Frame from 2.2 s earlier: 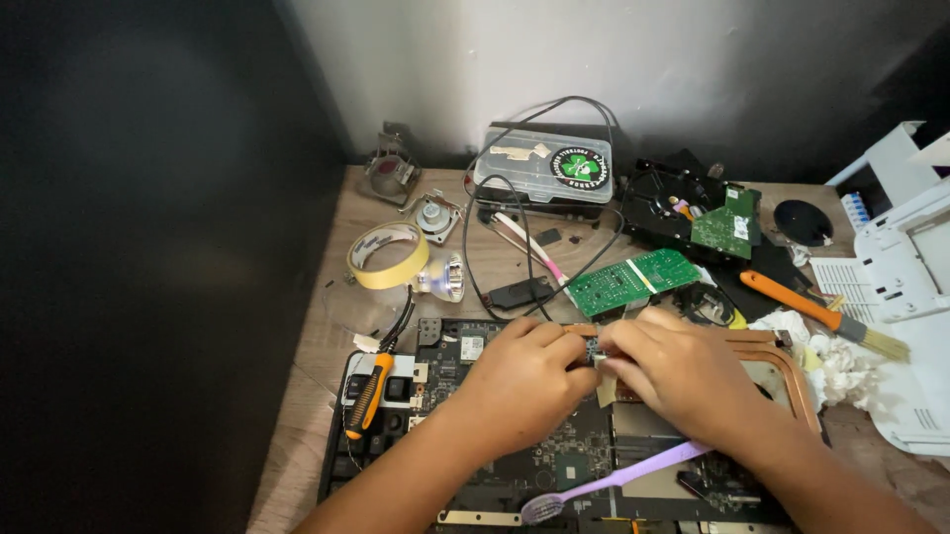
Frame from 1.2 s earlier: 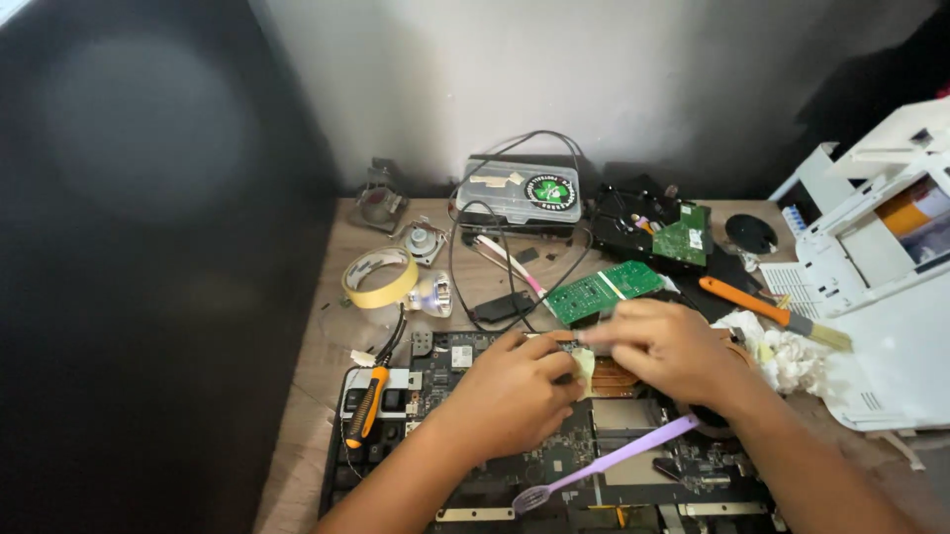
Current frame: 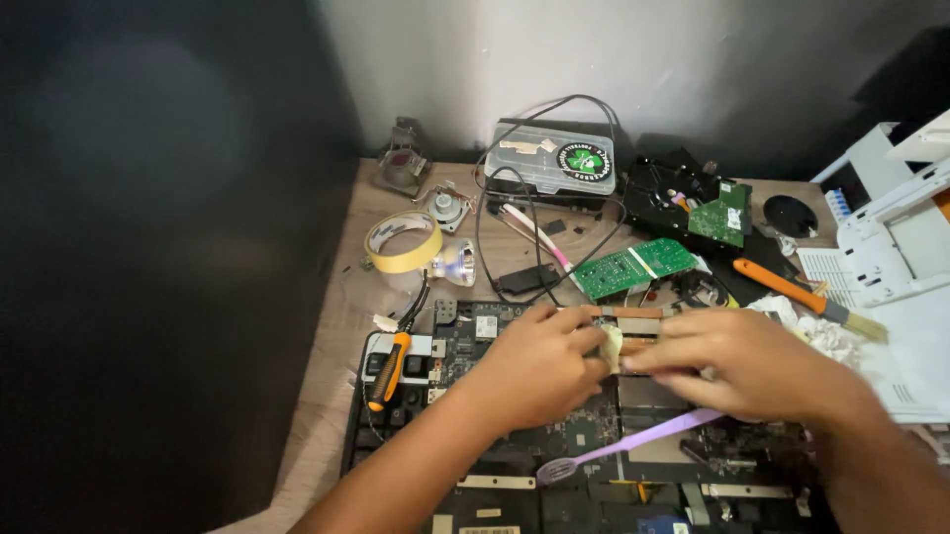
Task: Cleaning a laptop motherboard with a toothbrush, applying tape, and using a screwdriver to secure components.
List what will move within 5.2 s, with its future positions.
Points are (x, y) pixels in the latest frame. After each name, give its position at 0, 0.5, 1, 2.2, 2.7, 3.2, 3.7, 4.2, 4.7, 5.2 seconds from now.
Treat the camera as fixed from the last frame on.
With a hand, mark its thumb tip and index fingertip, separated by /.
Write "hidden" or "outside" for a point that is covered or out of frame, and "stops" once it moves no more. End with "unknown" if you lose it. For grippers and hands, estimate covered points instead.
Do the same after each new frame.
purple toothbrush: (629, 442) (665, 379) (677, 377) (657, 391) (653, 367) (647, 380) (631, 413) (649, 406) (684, 445) (747, 424)
left hand: (599, 391)/(596, 369) (516, 262)/(511, 246) (489, 303)/(482, 285) (503, 319)/(497, 295) stops
right hand: (659, 380)/(628, 370) (727, 378)/(703, 359) (733, 397)/(689, 376) (720, 419)/(674, 387) (705, 400)/(668, 366) (698, 405)/(663, 381) (679, 423)/(645, 397) (703, 425)/(673, 397) (732, 448)/(702, 431) (787, 427)/(767, 420)

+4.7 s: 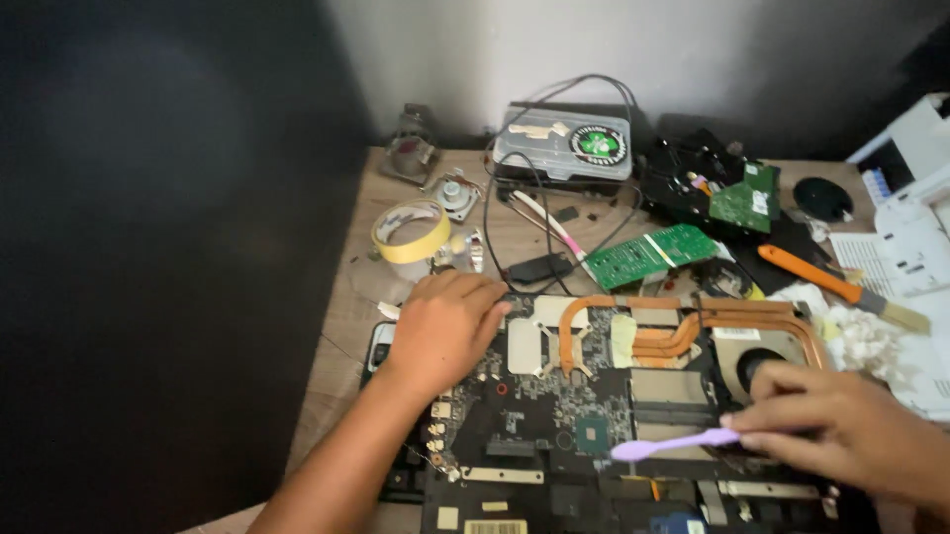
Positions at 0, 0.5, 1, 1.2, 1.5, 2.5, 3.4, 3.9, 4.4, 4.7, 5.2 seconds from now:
purple toothbrush: (701, 439) (778, 419) (817, 367) (812, 351) (814, 337) (844, 439) (661, 392) (597, 332) (554, 374) (534, 342) (549, 345)
orange and black screwdriver: hidden hidden hidden hidden hidden hidden (400, 358) (422, 330) (407, 316) (419, 287) (431, 294)
left hand: (505, 306)/(503, 291) (504, 305)/(504, 289) (506, 306)/(505, 288) (505, 305)/(504, 291) (505, 308)/(504, 290) (505, 308)/(505, 290) (414, 292)/(405, 302) (435, 346)/(413, 320) (415, 320)/(395, 325) (417, 294)/(427, 294) (454, 313)/(447, 279)
right hand: (752, 443)/(720, 425) (813, 422)/(791, 414) (813, 371)/(808, 365) (817, 357)/(813, 353) (826, 346)/(817, 344) (841, 435)/(854, 442) (705, 392)/(689, 374) (657, 343)/(626, 322) (618, 366)/(588, 368) (612, 358)/(572, 338) (601, 356)/(582, 346)

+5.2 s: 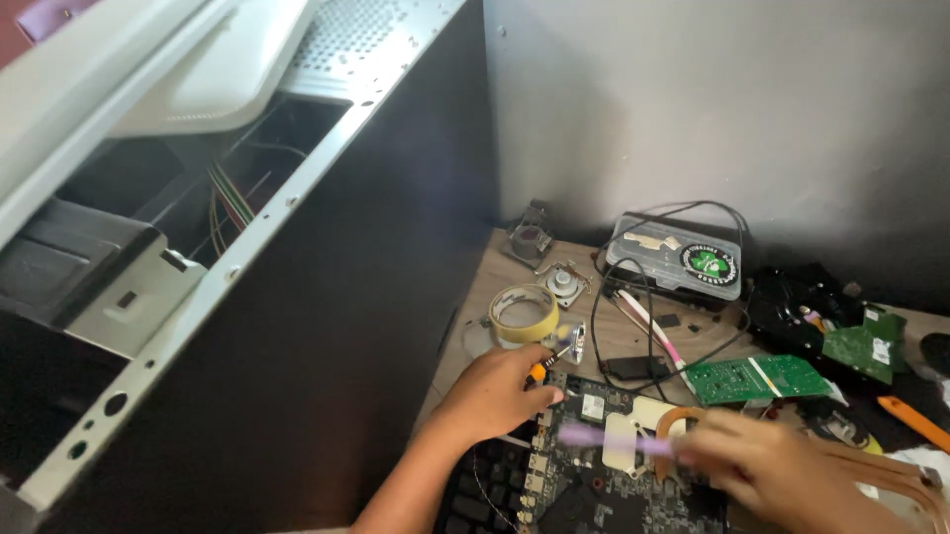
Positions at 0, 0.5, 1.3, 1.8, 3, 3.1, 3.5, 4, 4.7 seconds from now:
purple toothbrush: (653, 445) (740, 495) outside stops
orange and black screwdriver: (539, 371) (550, 355) outside outside (720, 490) (708, 495) (712, 520) (705, 518) (694, 516)
laptop chassis with motherboard: (668, 504) (668, 504) outside (721, 528) outside stops
black laptop speaker with red grommet: (570, 504) (570, 504) (570, 504) (570, 504) (604, 458) (609, 463) (603, 454) (590, 470) (582, 480)
left hand: (559, 394)/(554, 360) (569, 362)/(571, 364) (543, 485)/(518, 426) (572, 446)/(537, 395) (625, 494)/(603, 426) (616, 490)/(611, 441) (628, 492)/(626, 387) (616, 448)/(638, 440) (620, 474)/(620, 450)
right hand: (691, 468)/(671, 452) (791, 495)/(768, 476) (930, 529)/(925, 492) (941, 525)/outside (717, 512)/(724, 474) (696, 514)/(710, 472) outside/(713, 505) outside/(716, 515) (693, 530)/(700, 509)

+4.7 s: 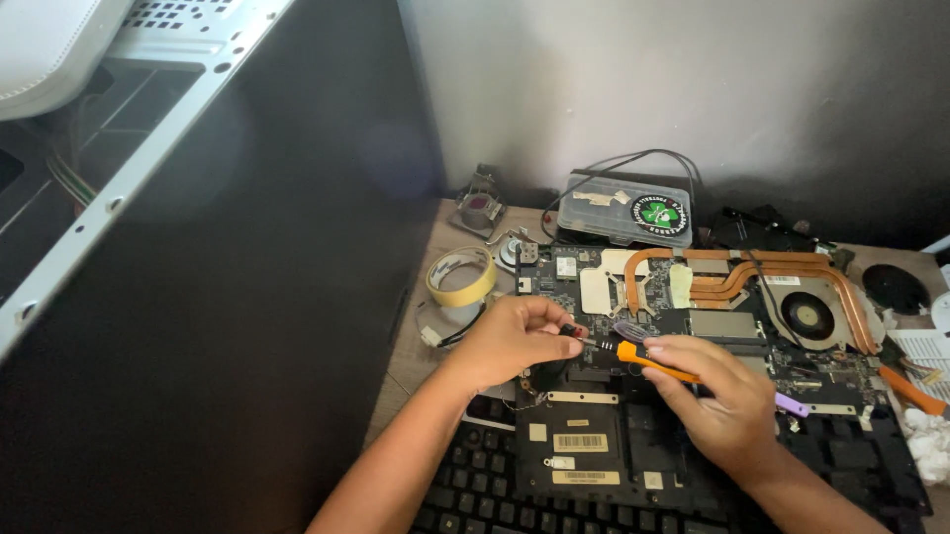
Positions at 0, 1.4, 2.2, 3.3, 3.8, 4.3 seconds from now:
black laptop speaker with red grommet: (548, 365) (530, 452) (528, 457) (534, 439) (525, 434) hidden
left hand: (579, 349)/(575, 330) (534, 487)/(534, 475) (520, 495)/(522, 494) (532, 468)/(551, 456) (550, 473)/(550, 458) (537, 444)/(543, 436)

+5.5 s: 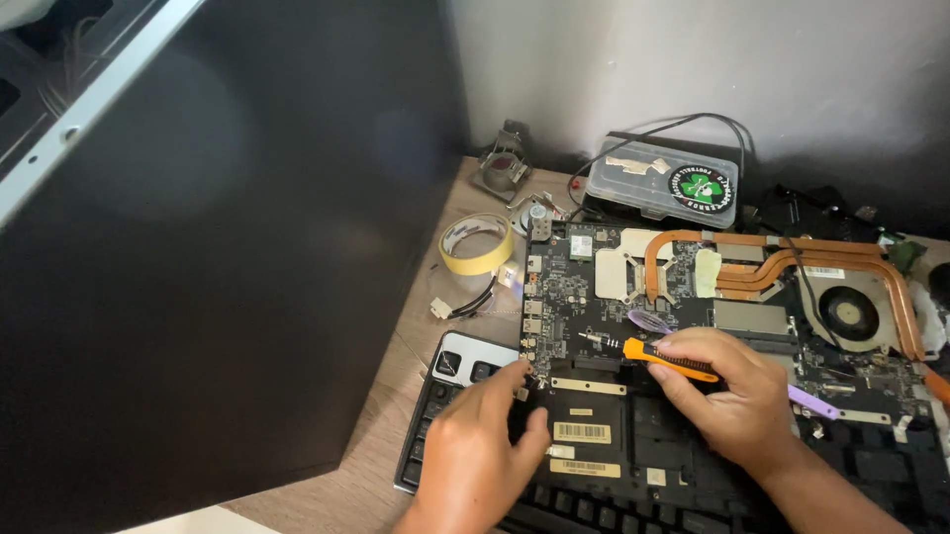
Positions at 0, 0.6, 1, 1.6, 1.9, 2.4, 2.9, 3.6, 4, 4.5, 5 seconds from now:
black laptop speaker with red grommet: (520, 418) (519, 440) (530, 437) (537, 436) (539, 426) (543, 422) (553, 445) (535, 447) (536, 421) (535, 422) (540, 413)
left hand: (532, 412)/(520, 363) (515, 403)/(523, 375) (523, 406)/(528, 368) (524, 405)/(531, 400) (556, 472)/(530, 394) (543, 439)/(544, 402) (547, 478)/(556, 432) (524, 471)/(537, 436) (529, 470)/(539, 443) (529, 471)/(538, 443) (555, 457)/(546, 427)

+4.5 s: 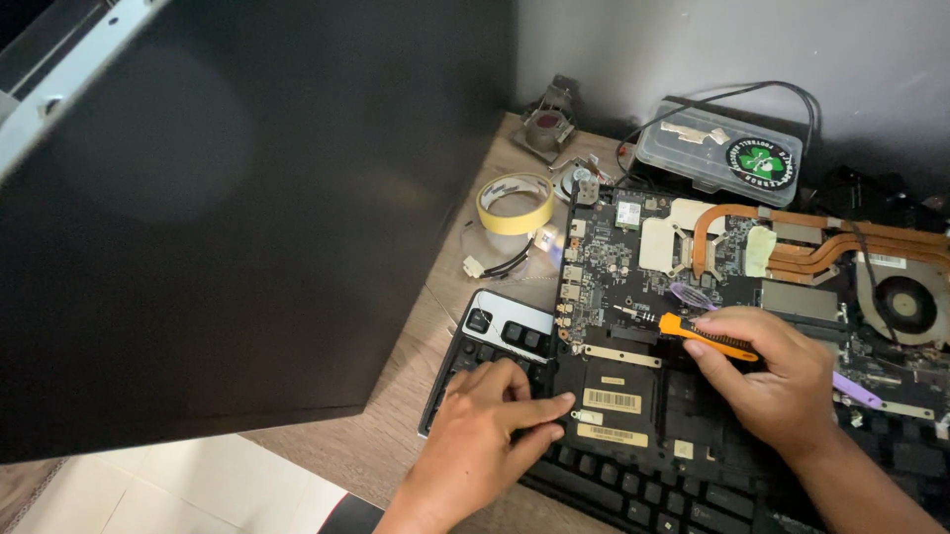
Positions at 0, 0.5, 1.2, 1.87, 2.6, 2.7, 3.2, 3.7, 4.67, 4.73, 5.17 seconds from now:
orange and black screwdriver: (698, 334) (698, 328) outside outside outside outside outside (946, 337) outside (948, 334) outside
laptop chassis with motherboard: (748, 349) (748, 349) (748, 349) (748, 349) (748, 349) (748, 349) (748, 349) (748, 349) (725, 334) (713, 327) (722, 348)
yellow masking tape roll: (515, 203) (515, 203) (515, 203) (515, 203) (527, 195) (527, 191) (473, 226) stops
left hand: (559, 429)/(572, 403) (590, 418)/(584, 388) (578, 309)/(557, 252) (526, 257)/(538, 251) (531, 218)/(541, 205) (542, 204)/(555, 186) (620, 134)/(621, 133) (619, 100)/(619, 103) (557, 244)/(560, 260) (549, 237)/(553, 252) (561, 282)/(557, 289)
right hand: (693, 343)/(703, 327) (693, 338)/(700, 321) outside outside outside outside outside outside outside outside outside

